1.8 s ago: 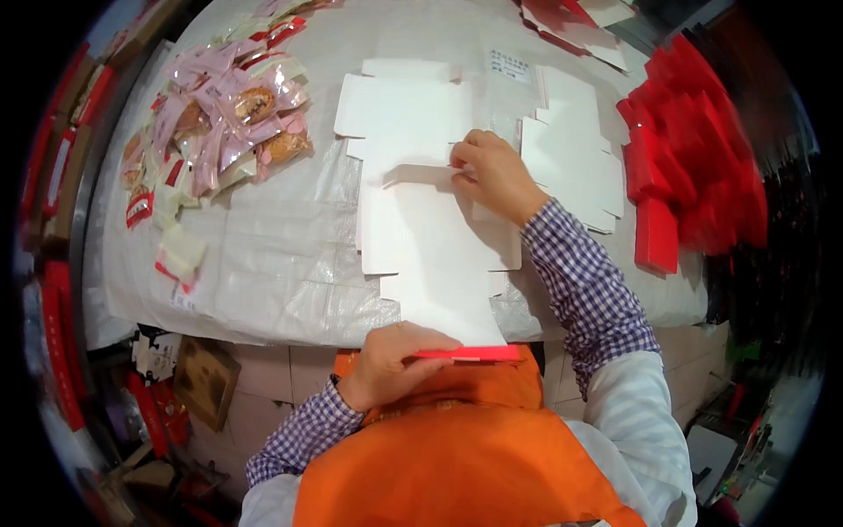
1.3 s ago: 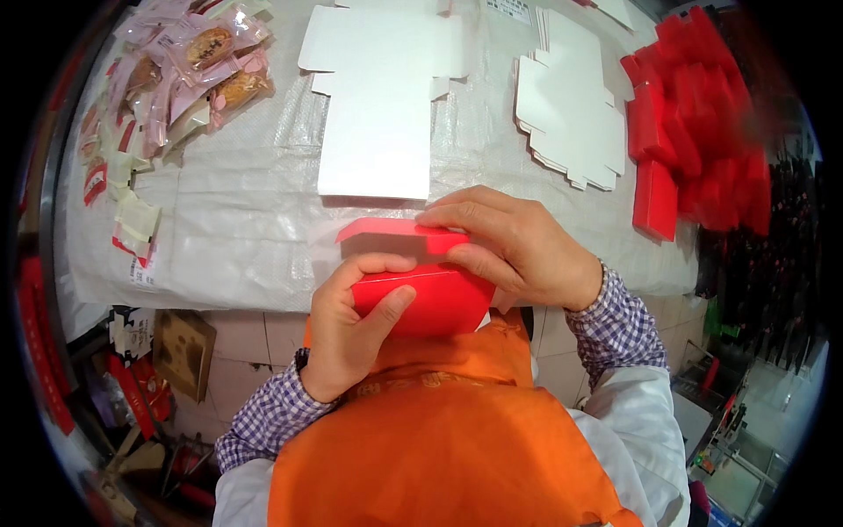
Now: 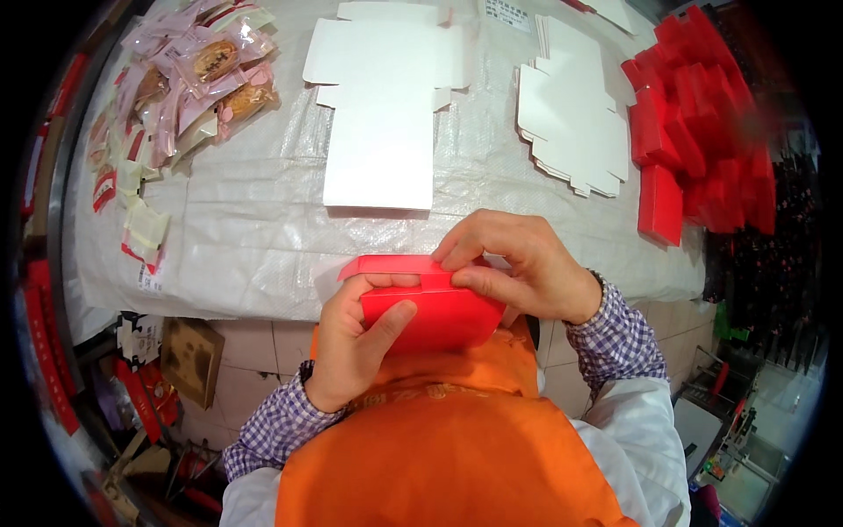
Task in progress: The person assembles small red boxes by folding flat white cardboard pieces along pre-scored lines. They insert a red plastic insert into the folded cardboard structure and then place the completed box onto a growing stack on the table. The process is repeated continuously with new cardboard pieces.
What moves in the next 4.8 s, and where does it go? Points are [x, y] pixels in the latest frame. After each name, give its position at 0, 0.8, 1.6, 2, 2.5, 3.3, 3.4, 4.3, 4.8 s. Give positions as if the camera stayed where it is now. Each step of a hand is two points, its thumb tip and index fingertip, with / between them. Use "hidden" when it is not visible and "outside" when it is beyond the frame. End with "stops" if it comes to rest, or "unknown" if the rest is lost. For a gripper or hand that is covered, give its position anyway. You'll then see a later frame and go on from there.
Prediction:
red cardboard box with white inside: [428, 303] [424, 303] [424, 308] [421, 308] [423, 310] [448, 272] [444, 243] [461, 319] [460, 332]
left hand: [409, 305]/[410, 282] [404, 297]/[405, 277] [398, 298]/[420, 300] [392, 295]/[415, 295] [396, 295]/[416, 289] [388, 240]/[387, 212] [329, 240]/[311, 199] [405, 289]/[409, 295] [399, 292]/[398, 289]
right hand: [459, 281]/[457, 269] [456, 278]/[453, 271] [463, 288]/[438, 279] [466, 297]/[421, 269] [467, 301]/[423, 276] [468, 231]/[423, 173] [490, 210]/[463, 143] [525, 259]/[496, 271] [525, 268]/[515, 264]

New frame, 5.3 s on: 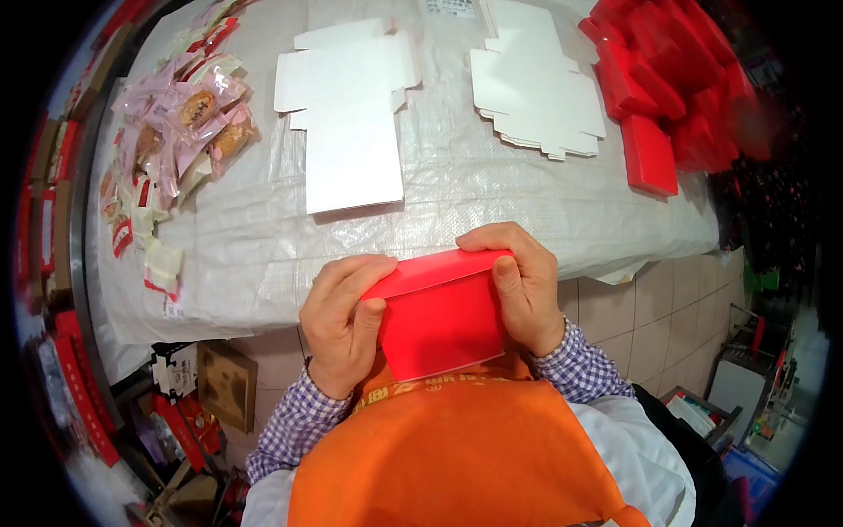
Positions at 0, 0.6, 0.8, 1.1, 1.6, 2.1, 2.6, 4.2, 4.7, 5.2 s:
red cardboard box with white inside: [441, 316] [446, 320] [447, 319] [448, 317] [450, 315] [451, 313] [451, 312] [424, 288] [433, 307] [387, 291]
left hand: [389, 288]/[385, 263] [387, 277]/[408, 260] [389, 279]/[411, 261] [391, 292]/[413, 260] [404, 314]/[417, 257] [421, 305]/[431, 272] [415, 285]/[427, 264] [385, 330]/[336, 262] [360, 309]/[375, 300] [346, 300]/[352, 292]
right hand: [484, 254]/[471, 244] [499, 264]/[475, 246] [504, 268]/[474, 254] [510, 275]/[474, 256] [518, 283]/[470, 268] [498, 302]/[463, 279] [486, 284]/[454, 265] [483, 271]/[470, 228] [489, 266]/[485, 271] [432, 198]/[429, 206]

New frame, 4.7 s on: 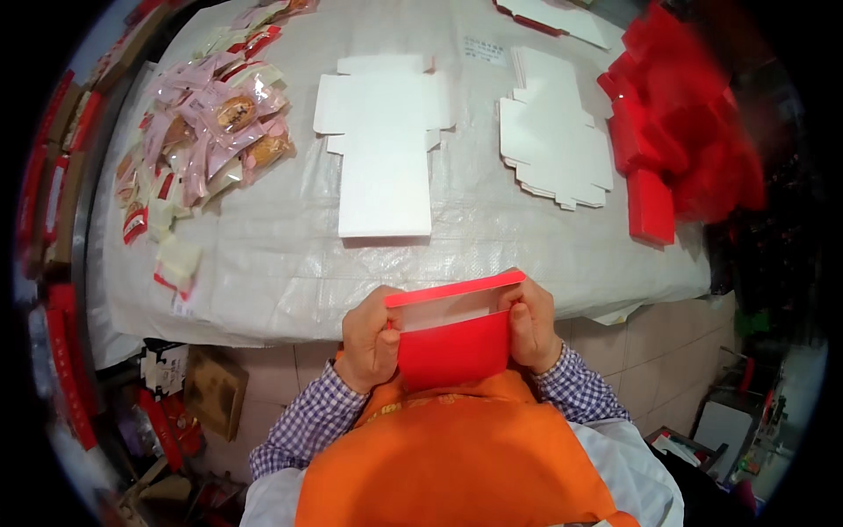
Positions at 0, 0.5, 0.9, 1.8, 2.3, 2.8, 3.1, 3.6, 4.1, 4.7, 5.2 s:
red cardboard box with white inside: [453, 336] [403, 318] [322, 315] [439, 333] [483, 328] [497, 337] [502, 337] [497, 337] [497, 337] [489, 337] [579, 228]
pastry in pink wrapper: [267, 149] [267, 149] [263, 154] [433, 271] hidden hidden hidden hidden hidden hidden hidden
left hand: [392, 332]/[398, 325] [371, 322]/[374, 316] [280, 336]/[288, 330] [399, 316]/[391, 281] [439, 327]/[429, 300] [438, 313]/[437, 285] [453, 308]/[464, 287] [452, 312]/[469, 291] [453, 321]/[470, 291] [454, 321]/[457, 298] [465, 258]/[450, 200]
right hand: [506, 303]/[500, 307] [467, 239]/[459, 244] [270, 157]/[286, 118] [453, 290]/[458, 224] [530, 286]/[533, 255] [532, 299]/[516, 281] [539, 301]/[523, 281] [529, 312]/[510, 298] [525, 327]/[505, 310] [504, 317]/[499, 305] [602, 244]/[616, 220]

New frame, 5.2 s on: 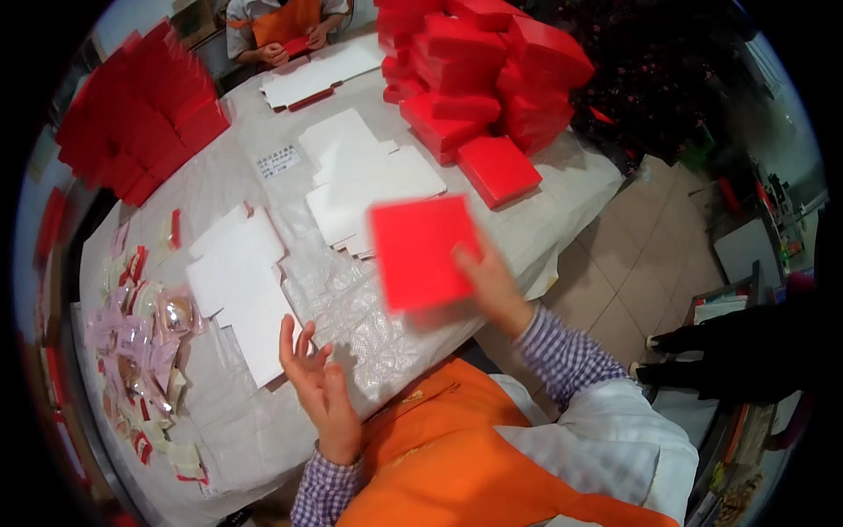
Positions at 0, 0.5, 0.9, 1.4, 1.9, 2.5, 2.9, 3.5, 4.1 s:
red cardboard box with white inside: [424, 253] [497, 166] stops
left hand: [326, 359]/[294, 322] [296, 386]/[275, 365] [276, 379]/[260, 364] [276, 381]/[263, 363] [276, 382]/[262, 363] [275, 383]/[262, 363] [276, 383]/[262, 364] [280, 371]/[244, 364] [282, 367]/[275, 356]
right hand: [456, 249]/[464, 212] [418, 234]/[410, 214] [309, 361]/[272, 321] [311, 360]/[276, 321] [311, 359]/[276, 320] [310, 358]/[277, 320] [305, 352]/[277, 323] [304, 334]/[304, 328] [295, 351]/[297, 343]

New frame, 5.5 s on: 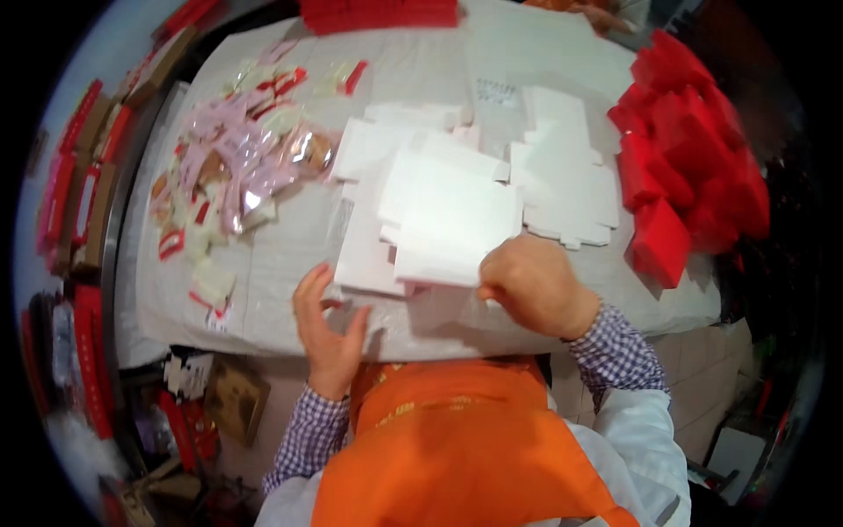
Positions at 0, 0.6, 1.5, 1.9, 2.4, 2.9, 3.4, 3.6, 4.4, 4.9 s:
red cardboard box with white inside: [450, 215] [419, 227] [433, 228] [424, 261] [428, 315] [428, 317] [432, 322] [431, 324] [428, 327] [427, 329]
left hand: [355, 301]/[333, 275] [421, 312]/[423, 284] [433, 324]/[435, 314] [421, 307]/[420, 294] [428, 320]/[426, 301] [429, 322]/[425, 302] [409, 314]/[433, 318] [405, 314]/[430, 326] [403, 318]/[414, 347] [402, 319]/[427, 325]
right hand: [482, 288]/[490, 278] [469, 303]/[471, 285] [466, 175]/[468, 144] [442, 223]/[431, 210] [461, 293]/[429, 277] [457, 306]/[430, 286] [463, 310]/[428, 289] [463, 315]/[427, 294] [469, 329]/[426, 305] [471, 336]/[427, 311]

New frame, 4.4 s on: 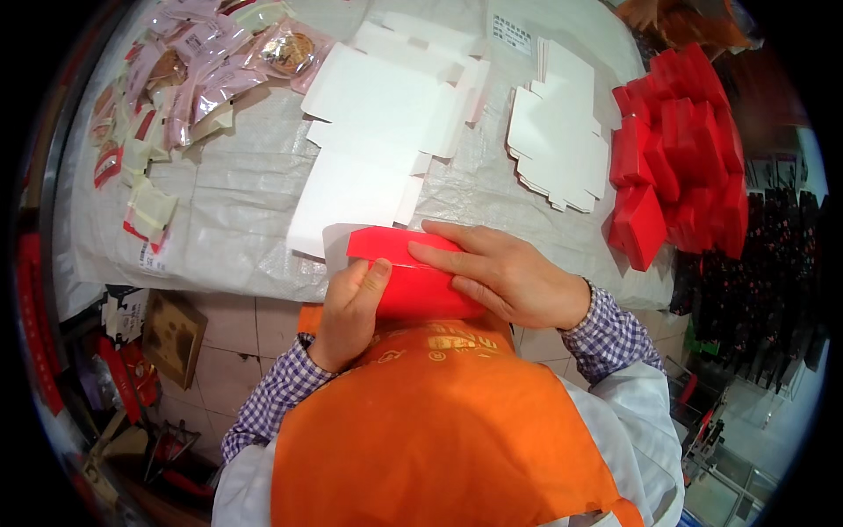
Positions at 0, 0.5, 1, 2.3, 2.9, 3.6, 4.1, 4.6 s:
red cardboard box with white inside: [416, 275] [415, 278] [429, 198] [448, 276] [450, 285] [453, 300] [457, 303] [466, 306]
left hand: [380, 258]/[387, 292] [380, 260]/[404, 268] [349, 203]/[333, 161] [392, 227]/[388, 219] [424, 217]/[412, 187] [417, 246]/[429, 234] [433, 242]/[445, 239] [440, 253]/[454, 243]
right hand: [459, 282]/[417, 250] [461, 291]/[418, 256] [483, 204]/[477, 119] [504, 231]/[507, 200] [490, 231]/[478, 198] [508, 243]/[478, 240] [514, 247]/[483, 240] [524, 266]/[496, 251]

